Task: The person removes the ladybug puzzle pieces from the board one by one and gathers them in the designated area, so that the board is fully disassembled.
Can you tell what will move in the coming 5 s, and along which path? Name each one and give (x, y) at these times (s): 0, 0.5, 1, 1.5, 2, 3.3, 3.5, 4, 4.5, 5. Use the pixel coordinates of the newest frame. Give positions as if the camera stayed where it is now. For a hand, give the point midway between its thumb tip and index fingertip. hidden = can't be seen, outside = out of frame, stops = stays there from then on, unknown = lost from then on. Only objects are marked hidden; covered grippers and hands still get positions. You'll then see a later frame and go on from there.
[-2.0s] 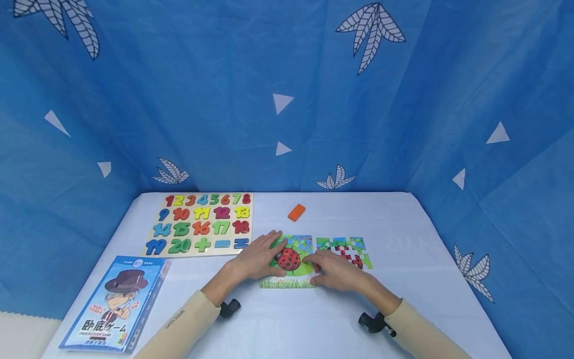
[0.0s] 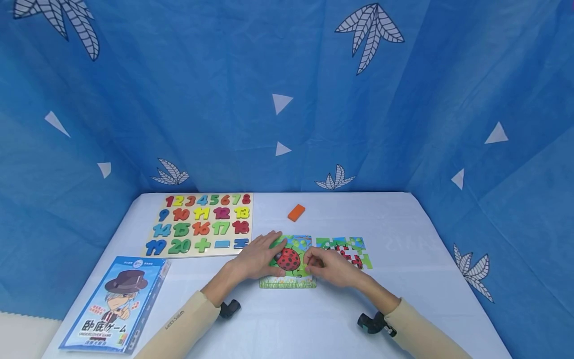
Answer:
green and white corner puzzle piece: (307, 279) (310, 278) (343, 275) (366, 278) (369, 280) stops
right hand: (306, 271) (312, 271) (344, 266) (366, 268) (368, 272) (366, 272) (367, 272) (368, 273) (327, 265) (298, 280)

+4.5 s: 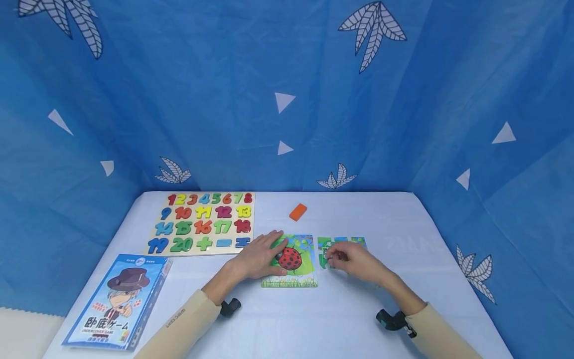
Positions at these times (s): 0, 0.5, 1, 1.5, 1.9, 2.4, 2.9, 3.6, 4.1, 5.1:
grass-patterned edge puzzle piece: (290, 281) (290, 281) (290, 281) (290, 281) (290, 281) (291, 279) (289, 279) (288, 279) (290, 277) (337, 262)
right hand: (329, 264) (299, 278) (299, 282) (301, 280) (301, 280) (300, 284) (297, 274) (292, 278) (294, 273) (343, 258)

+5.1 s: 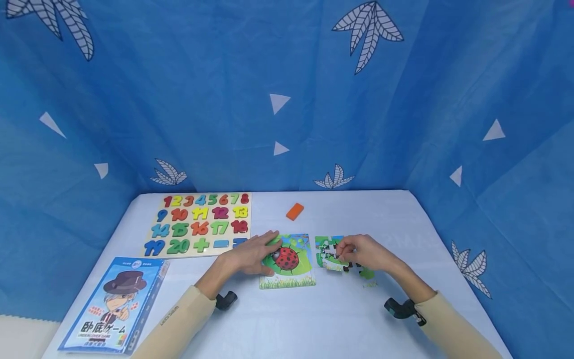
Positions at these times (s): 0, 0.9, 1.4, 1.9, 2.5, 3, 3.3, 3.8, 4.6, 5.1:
grass-patterned edge puzzle piece: (334, 264) (346, 282) (348, 283) stops
right hand: (339, 260) (347, 276) (348, 278) (349, 278) (348, 278) (320, 274) (289, 279) (273, 278) (271, 274) (276, 270)

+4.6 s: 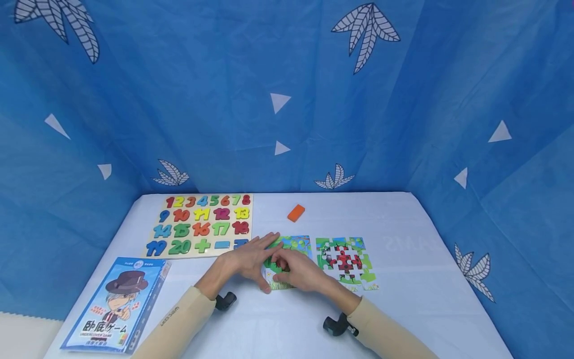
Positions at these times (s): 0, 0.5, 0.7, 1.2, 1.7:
grass-patterned corner puzzle piece: (274, 282) (276, 278) (284, 272) (309, 271) hidden
right hand: (271, 275) (276, 270) (284, 267) (309, 263) unknown

